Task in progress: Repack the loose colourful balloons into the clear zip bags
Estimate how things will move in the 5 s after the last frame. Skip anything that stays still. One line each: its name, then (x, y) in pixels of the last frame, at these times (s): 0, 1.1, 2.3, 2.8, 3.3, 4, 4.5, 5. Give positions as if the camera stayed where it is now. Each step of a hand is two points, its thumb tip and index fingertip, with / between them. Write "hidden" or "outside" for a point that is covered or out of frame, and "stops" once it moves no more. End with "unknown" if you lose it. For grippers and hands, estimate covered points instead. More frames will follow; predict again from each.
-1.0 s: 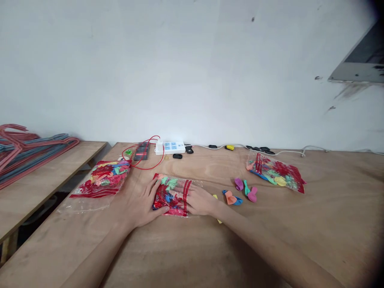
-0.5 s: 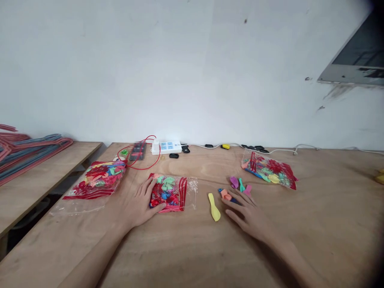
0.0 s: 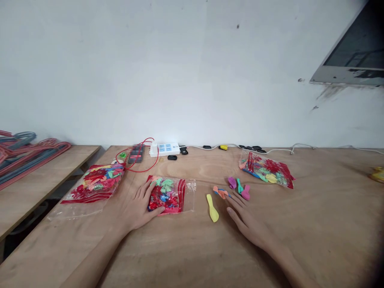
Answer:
clear zip bag with red print, filled with balloons: (170, 196) (171, 202) (170, 200) (170, 199) (170, 199) (170, 199) (170, 200) (176, 208)
yellow balloon: (212, 209) (212, 209) (233, 213) (259, 182) (234, 186) stops
green and pink balloons: (244, 190) (244, 190) (244, 190) (244, 190) (244, 190) (244, 190) (219, 181) hidden
left hand: (161, 206)/(155, 182) (167, 214)/(163, 185) (165, 211)/(161, 184) (164, 210)/(161, 185) (165, 211)/(162, 185) (164, 210)/(162, 185) (165, 211)/(162, 185) (169, 224)/(170, 192)
right hand: (228, 210)/(222, 194) (186, 214)/(175, 205) (233, 214)/(234, 220) (265, 182)/(256, 187) (246, 199)/(241, 191) (241, 199)/(237, 189) (224, 197)/(219, 183) (166, 224)/(159, 211)

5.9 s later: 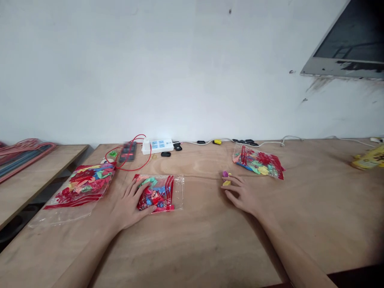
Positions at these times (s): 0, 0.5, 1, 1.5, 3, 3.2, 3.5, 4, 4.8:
clear zip bag with red print, filled with balloons: (160, 193) (159, 193) (158, 193) (159, 193) (169, 205) (174, 214) (173, 213) (173, 209) (178, 215)
yellow balloon: (227, 183) (234, 175) (232, 171) (227, 176) hidden hidden hidden hidden hidden
left hand: (153, 204)/(151, 182) (151, 203)/(149, 181) (152, 204)/(150, 181) (152, 204)/(149, 181) (163, 221)/(163, 190) (166, 232)/(169, 196) (164, 234)/(167, 194) (169, 232)/(175, 224) unknown
right hand: (226, 191)/(220, 189) (237, 179)/(233, 178) (224, 184)/(219, 177) (241, 174)/(228, 166) (178, 216)/(167, 206) (163, 226)/(154, 214) (169, 222)/(158, 212) (209, 185)/(202, 186) (192, 218)/(182, 192)

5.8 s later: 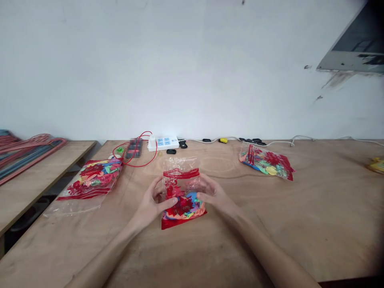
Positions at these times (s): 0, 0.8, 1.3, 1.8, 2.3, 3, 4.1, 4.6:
clear zip bag with red print, filled with balloons: (182, 195) (182, 200) (181, 191) (185, 193) (185, 191) (186, 200) (187, 211) (185, 211)
left hand: (177, 198)/(168, 175) (180, 201)/(177, 205) (170, 191)/(172, 196) (164, 188)/(170, 193) (164, 186)/(170, 190) (164, 212)/(170, 213) (167, 206)/(164, 221) (165, 207)/(159, 222)
right hand: (197, 196)/(191, 175) (192, 193)/(190, 193) (199, 187)/(196, 187) (204, 185)/(199, 188) (204, 182)/(201, 189) (214, 212)/(208, 211) (208, 202)/(212, 220) (203, 203)/(215, 218)

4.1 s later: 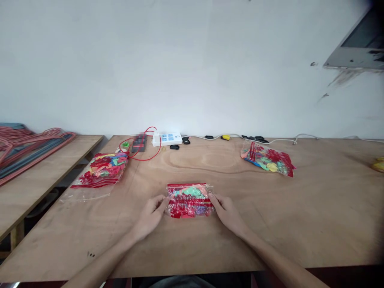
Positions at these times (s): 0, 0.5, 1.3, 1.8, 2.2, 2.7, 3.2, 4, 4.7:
clear zip bag with red print, filled with balloons: (189, 201) (188, 201) (188, 211) (187, 210) (187, 211) (189, 210) (189, 207) (188, 210) (154, 241)
left hand: (171, 196)/(168, 210) (169, 197)/(164, 210) (166, 217)/(166, 229) (166, 206)/(161, 220) (164, 206)/(157, 213) (186, 223)/(191, 204) unknown
right hand: (210, 193)/(213, 210) (204, 194)/(216, 209) (209, 222)/(216, 241) (206, 217)/(208, 231) (205, 217)/(210, 229) (204, 217)/(209, 227) (174, 221)/(172, 202) (195, 215)/(201, 195) (169, 247)/(173, 218)

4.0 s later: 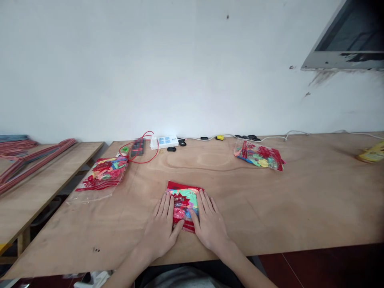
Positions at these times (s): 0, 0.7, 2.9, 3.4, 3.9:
clear zip bag with red print, filled with balloons: (184, 206) (153, 236) (106, 166) stops
left hand: (181, 221)/(174, 197) (162, 257)/(159, 229) (112, 174)/(116, 162) (118, 179)/(121, 168) (110, 163)/(107, 155)
right hand: (191, 211)/(196, 192) (168, 241)/(170, 214) (106, 187)/(106, 173) (119, 178)/(117, 177) (112, 188)/(110, 181)

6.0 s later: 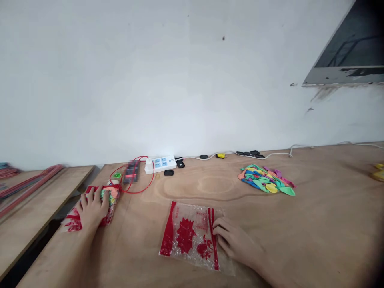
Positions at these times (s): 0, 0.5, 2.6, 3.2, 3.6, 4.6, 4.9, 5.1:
clear zip bag with red print: (193, 235) (193, 237) (189, 240) (191, 237) (193, 233) (191, 239) (190, 239) (182, 230)
pile of colourful balloons: (266, 180) (266, 180) (266, 180) (266, 180) (258, 187) (232, 210) (232, 211) (230, 207)
right hand: (219, 236)/(212, 239) (221, 240)/(210, 233) (206, 254)/(192, 232) (311, 185)/(315, 186) unknown

